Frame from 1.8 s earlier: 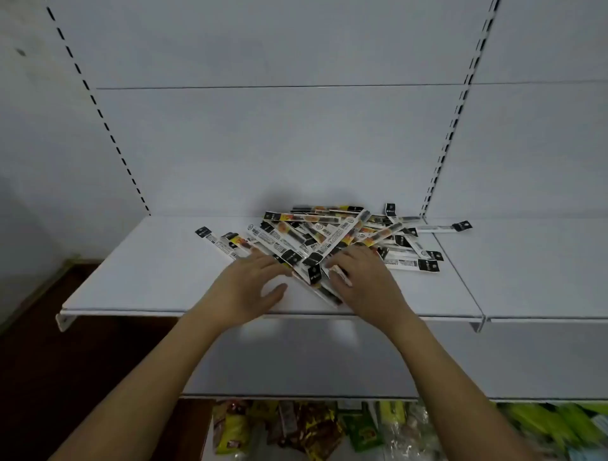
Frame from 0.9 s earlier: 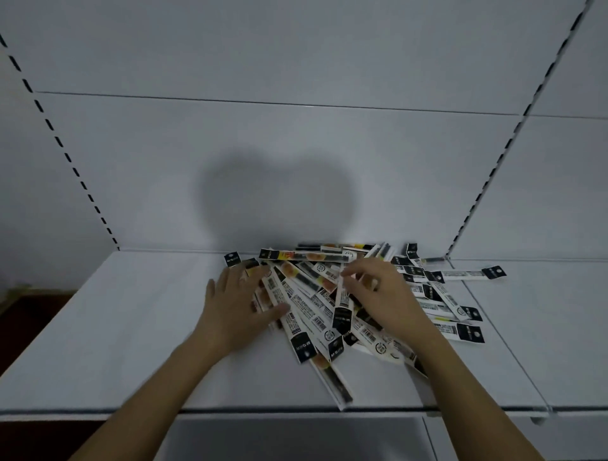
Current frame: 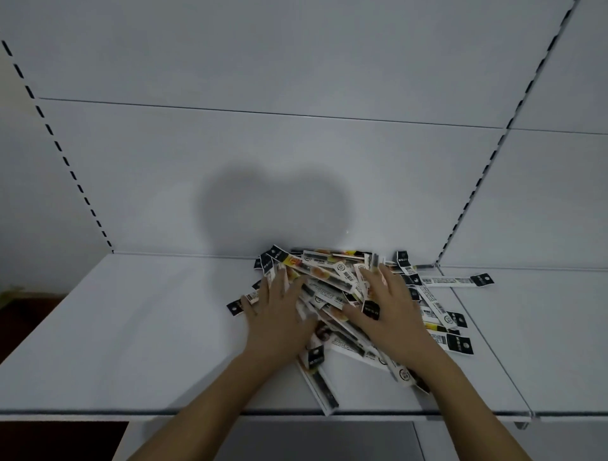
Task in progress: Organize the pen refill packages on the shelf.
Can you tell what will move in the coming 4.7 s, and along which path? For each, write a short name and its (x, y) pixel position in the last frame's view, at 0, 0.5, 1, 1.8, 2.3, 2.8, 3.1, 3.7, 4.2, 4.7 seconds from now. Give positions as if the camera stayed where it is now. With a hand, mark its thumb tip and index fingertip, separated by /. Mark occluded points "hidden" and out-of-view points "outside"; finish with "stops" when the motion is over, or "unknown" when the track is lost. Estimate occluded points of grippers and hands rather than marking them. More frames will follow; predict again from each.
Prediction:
pile of pen refill packages: (337, 304) (334, 300) (333, 293) (330, 297) (331, 300) (322, 302) (325, 309) (339, 309) (345, 301) (331, 297)
small bunch of pen refill packages: hidden hidden hidden hidden hidden (336, 273) (353, 237) (292, 268) (260, 284) (227, 293)
left hand: (315, 308)/(301, 269) (300, 281)/(284, 250) (340, 349)/(328, 285) (324, 353)/(305, 288) (317, 343)/(310, 304) (319, 337)/(315, 290) (317, 297)/(310, 253) (288, 241)/(291, 247) (267, 243)/(264, 244) (205, 265)/(220, 271)
right hand: (342, 303)/(359, 264) (339, 321)/(347, 269) (351, 309)/(356, 278) (357, 320)/(360, 292) (340, 279)/(362, 271) (331, 300)/(341, 269) (359, 258)/(362, 226) (330, 320)/(337, 295) (304, 316)/(303, 304) (316, 399)/(309, 371)

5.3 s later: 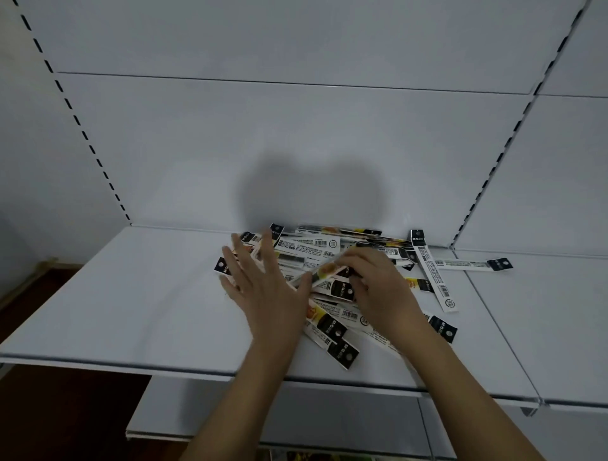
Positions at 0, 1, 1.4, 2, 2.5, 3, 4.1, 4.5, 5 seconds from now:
left hand: (309, 268)/(267, 231) (247, 237)/(248, 233) (359, 314)/(351, 260) (365, 310)/(358, 251) (362, 302)/(356, 258) (278, 252)/(234, 230) (362, 305)/(366, 299) (291, 292)/(313, 290) (367, 322)/(357, 261)
right hand: (355, 280)/(336, 266) (335, 308)/(326, 284) (392, 264)/(385, 267) (381, 255)/(374, 241) (461, 256)/(455, 252) (375, 249)/(370, 237) (392, 231)/(390, 237) (408, 229)/(403, 226) (399, 234)/(389, 233)

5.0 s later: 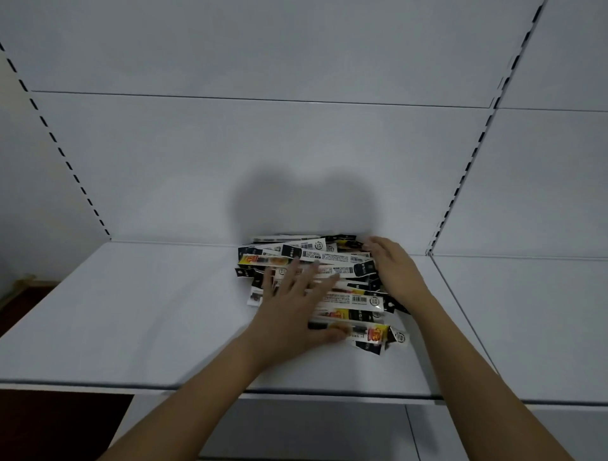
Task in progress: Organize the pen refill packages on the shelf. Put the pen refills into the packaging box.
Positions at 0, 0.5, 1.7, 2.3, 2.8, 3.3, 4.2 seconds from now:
pile of pen refill packages: (318, 290) (330, 294) (340, 281) (347, 285) (338, 270) stops
bunch of pen refill packages: hidden hidden hidden (347, 328) (346, 357) (334, 382) (282, 279)
left hand: (345, 330)/(335, 270) (316, 254)/(277, 237) (364, 342)/(357, 295) (365, 340)/(350, 309) (376, 409)/(357, 330) (343, 407)/(349, 371) (303, 308)/(297, 296)
right hand: (376, 243)/(368, 241) (362, 248)/(367, 248) (422, 290)/(410, 282) (424, 292)/(411, 287) (426, 291)/(412, 287) (427, 297)/(408, 288) (302, 304)/(310, 269)

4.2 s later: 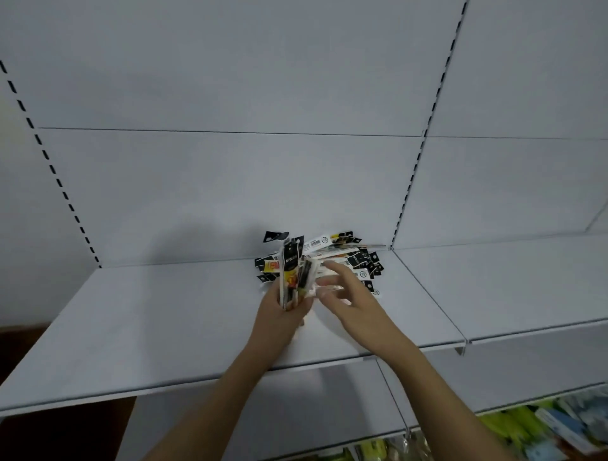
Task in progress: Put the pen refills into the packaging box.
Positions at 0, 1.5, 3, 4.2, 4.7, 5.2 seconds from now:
bunch of pen refill packages: (293, 274) outside outside outside outside outside
left hand: (313, 295)/(306, 286) outside outside outside outside outside
right hand: (318, 286)/(318, 261) outside outside outside outside outside

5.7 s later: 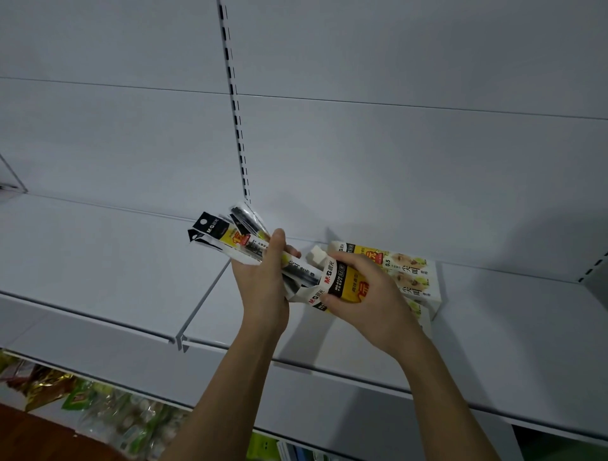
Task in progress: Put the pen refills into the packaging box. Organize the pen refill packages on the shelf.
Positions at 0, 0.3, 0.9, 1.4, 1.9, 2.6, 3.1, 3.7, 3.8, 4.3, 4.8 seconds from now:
bunch of pen refill packages: (257, 249) (261, 243) (308, 197) hidden hidden hidden hidden hidden hidden hidden hidden
yellow and white packaging box: (361, 293) (361, 291) (351, 286) (361, 293) (366, 294) (374, 290) (371, 283) (360, 293) (368, 315) (379, 306) (379, 306)
single pen refill package: hidden hidden hidden (386, 211) (424, 217) (413, 207) (387, 223) hidden hidden hidden hidden
left hand: (280, 231)/(268, 229) (284, 226)/(288, 232) (341, 215)/(331, 207) (388, 220)/(362, 180) (404, 227)/(400, 214) (417, 266)/(380, 202) (411, 278)/(386, 229) (361, 268)/(319, 252) (353, 282)/(305, 257) (265, 341)/(249, 320) outside
right hand: (321, 296)/(327, 254) (319, 296)/(325, 256) (329, 262)/(343, 229) (352, 258)/(371, 227) (435, 206)/(427, 201) (407, 202)/(407, 196) (396, 216)/(393, 219) (377, 313)/(369, 269) (394, 326)/(373, 285) (315, 333)/(311, 338) outside

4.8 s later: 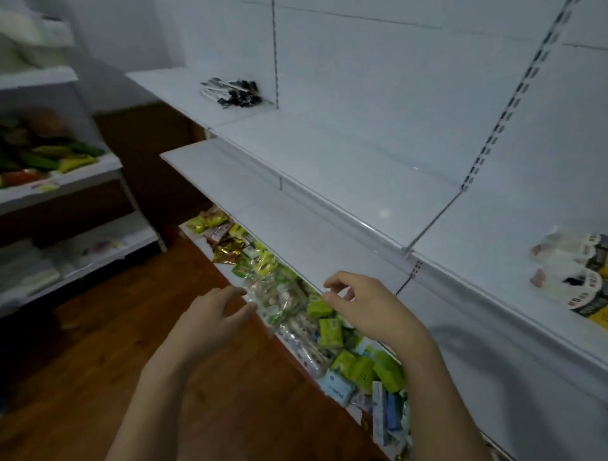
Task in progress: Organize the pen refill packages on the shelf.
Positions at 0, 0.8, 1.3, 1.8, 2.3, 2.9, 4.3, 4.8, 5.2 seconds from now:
pile of pen refill packages: (231, 92) (231, 92) (231, 92) (231, 92) (231, 92) (231, 92) (210, 80) (196, 66) (191, 66)
bunch of pen refill packages: hidden hidden hidden hidden hidden (210, 94) (203, 90) (196, 74) (200, 79)
left hand: (259, 301)/(251, 287) (76, 205)/(71, 204) (77, 169)/(77, 168) (111, 114)/(115, 112) (169, 70)/(158, 72) (201, 99)/(205, 97) (199, 92)/(207, 94) (190, 82)/(193, 65) (185, 56)/(188, 53)
right hand: (324, 289)/(322, 288) (155, 185)/(157, 186) (124, 149)/(127, 152) (138, 105)/(144, 108) (190, 73)/(190, 79) (222, 97)/(221, 95) (201, 86)/(202, 82) (189, 71)/(195, 69) (202, 69)/(202, 73)

